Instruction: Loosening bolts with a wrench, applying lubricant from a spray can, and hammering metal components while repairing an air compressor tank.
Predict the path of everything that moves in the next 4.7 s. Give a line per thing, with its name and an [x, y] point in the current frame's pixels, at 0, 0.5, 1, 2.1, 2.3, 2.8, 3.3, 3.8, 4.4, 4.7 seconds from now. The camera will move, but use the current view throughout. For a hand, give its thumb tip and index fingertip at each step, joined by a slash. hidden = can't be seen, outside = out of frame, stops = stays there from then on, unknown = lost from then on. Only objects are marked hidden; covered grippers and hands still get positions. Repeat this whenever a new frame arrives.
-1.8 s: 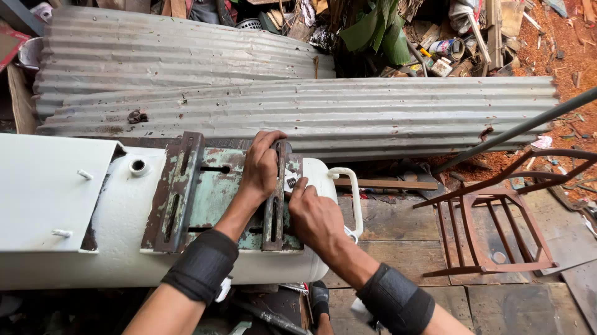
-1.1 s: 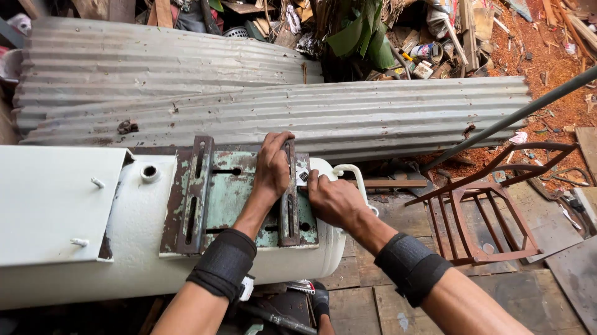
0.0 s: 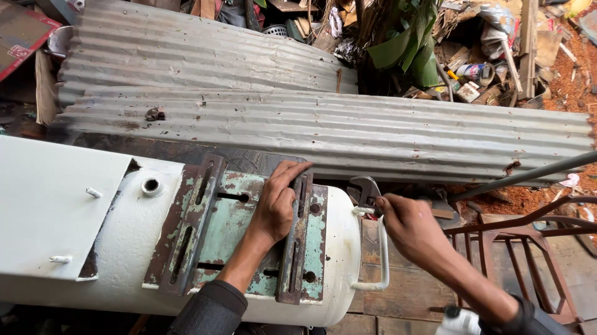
silver adjustable wrench: [375, 197] [325, 270] [335, 245] [348, 189] [347, 187] [342, 184] [320, 197] [330, 187] [316, 182] [314, 179]
left hand: [290, 192]/[305, 164] [289, 193]/[306, 167] [288, 196]/[300, 170] [288, 179]/[295, 160] [286, 185]/[294, 155] [283, 235]/[270, 208] [265, 249]/[260, 259] [266, 235]/[265, 246] [265, 232]/[263, 251] [263, 230]/[262, 250]
right hand: [378, 203]/[382, 215] [316, 253]/[309, 255] [317, 246]/[331, 233] [345, 199]/[349, 192] [355, 196]/[339, 184] [342, 193]/[325, 181] [333, 206]/[315, 193] [340, 199]/[319, 183] [326, 185]/[308, 178] [322, 183]/[306, 177]

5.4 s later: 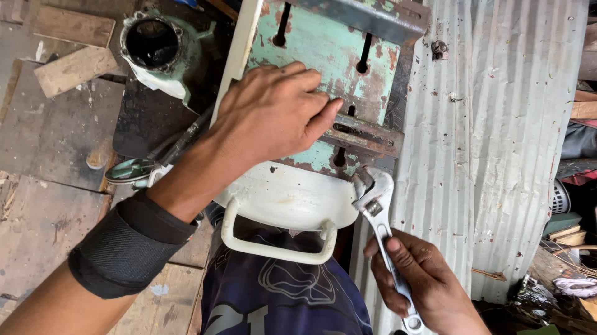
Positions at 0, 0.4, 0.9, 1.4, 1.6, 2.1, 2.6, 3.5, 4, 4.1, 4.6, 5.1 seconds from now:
silver adjustable wrench: [386, 244] [330, 238] [258, 192] [252, 180] [256, 172] [255, 169] [286, 208] [284, 200] [286, 222] [287, 231] [286, 236] [284, 235]
left hand: [336, 109]/[310, 113] [328, 113]/[303, 121] [300, 130]/[314, 115] [277, 145]/[306, 120] [278, 148]/[307, 118] [276, 153]/[305, 121] [271, 148]/[298, 118] [295, 143]/[299, 112] [274, 167]/[282, 147] [276, 195]/[278, 162] [291, 224]/[286, 226] [289, 224]/[291, 220]
right hand: [391, 238]/[370, 251] [324, 251]/[309, 244] [267, 184]/[255, 174] [260, 171]/[249, 155] [264, 164]/[254, 149] [261, 158]/[247, 151] [296, 188]/[280, 188] [294, 180]/[275, 188] [287, 216]/[270, 228] [287, 228]/[267, 240] [278, 241]/[257, 253] [278, 237]/[256, 249]

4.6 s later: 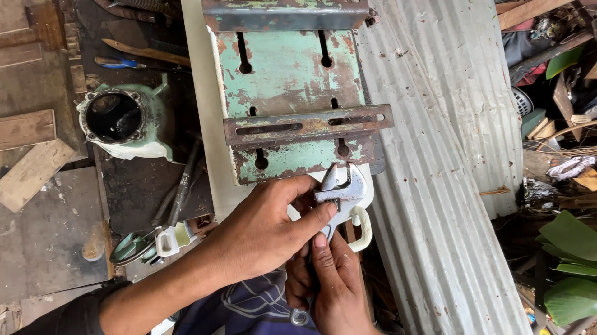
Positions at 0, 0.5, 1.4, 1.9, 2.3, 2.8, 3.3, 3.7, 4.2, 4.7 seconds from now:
silver adjustable wrench: [326, 228] [324, 227] [311, 189] [302, 180] [309, 181] [316, 192] [322, 193] [321, 195] [317, 198] [327, 198]
left hand: [332, 211]/[324, 218] [330, 212]/[328, 210] [310, 100]/[300, 81] [313, 99]/[296, 101] [308, 100]/[295, 99] [327, 135]/[315, 100] [330, 176]/[332, 140] [333, 174]/[334, 150] [340, 150]/[333, 154] [320, 132]/[322, 126]
right hand: [322, 234]/[306, 254] [320, 231]/[304, 250] [315, 169]/[300, 182] [310, 163]/[291, 175] [318, 159]/[301, 171] [320, 183]/[299, 201] [324, 193]/[301, 214] [321, 194]/[300, 215] [318, 196]/[297, 219] [335, 186]/[317, 207]

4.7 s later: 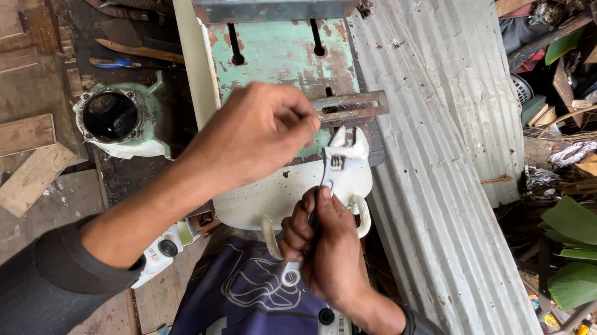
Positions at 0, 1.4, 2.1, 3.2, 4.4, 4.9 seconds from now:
silver adjustable wrench: [321, 197] [316, 198] [322, 216] [301, 209] [325, 222] [304, 200]
left hand: [311, 131]/[313, 124] [302, 116]/[295, 85] [338, 186]/[340, 141] [290, 108]/[279, 104] [340, 173]/[340, 138] [294, 101]/[283, 95]
right hand: [329, 185]/[311, 207] [320, 189]/[303, 210] [321, 220]/[301, 242] [311, 187]/[295, 207] [329, 219]/[308, 240] [313, 177]/[296, 199]

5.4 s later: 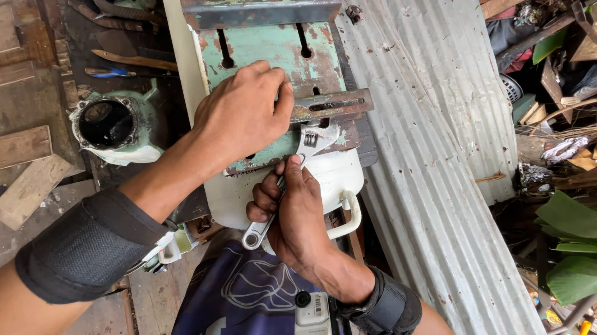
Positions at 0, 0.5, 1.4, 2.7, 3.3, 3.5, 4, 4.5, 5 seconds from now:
silver adjustable wrench: [288, 177] [281, 175] [288, 184] [297, 185] [297, 184] [296, 184] [297, 184] [301, 177] [299, 174]
left hand: [286, 88]/[276, 97] [286, 86]/[273, 99] [291, 88]/[272, 101] [314, 163]/[299, 97] [322, 156]/[301, 93] [324, 157]/[302, 97] [327, 156]/[307, 102] [315, 140]/[308, 103] [310, 136]/[309, 93]
right hand: [296, 156]/[280, 172] [291, 146]/[274, 161] [290, 188]/[270, 203] [295, 179]/[279, 195] [296, 181]/[280, 196] [296, 179]/[278, 195] [287, 178]/[277, 190] [288, 176]/[279, 183] [290, 176]/[275, 185]

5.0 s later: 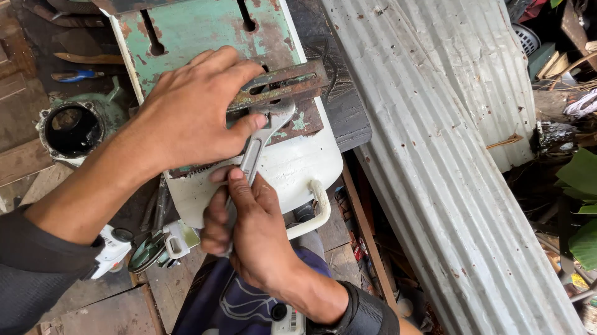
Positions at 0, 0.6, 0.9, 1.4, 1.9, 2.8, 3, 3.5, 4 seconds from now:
silver adjustable wrench: [248, 167] [273, 172] [281, 173] [328, 154] [353, 189] [354, 190] [384, 176] [253, 204] [175, 221]
left hand: [258, 122]/[253, 70] [258, 112]/[249, 76] [257, 116]/[249, 78] [255, 112]/[246, 76] [243, 101]/[241, 65] [87, 143]/[108, 143] [38, 129]/[46, 132] [23, 129]/[34, 111] [49, 187]/[62, 184]
right hand: [237, 172]/[221, 183] [261, 175]/[260, 186] [269, 182]/[267, 192] [327, 160]/[323, 172] [350, 199]/[345, 208] [361, 207]/[370, 190] [385, 194]/[391, 191] [352, 261]/[355, 253] [165, 238]/[173, 237]

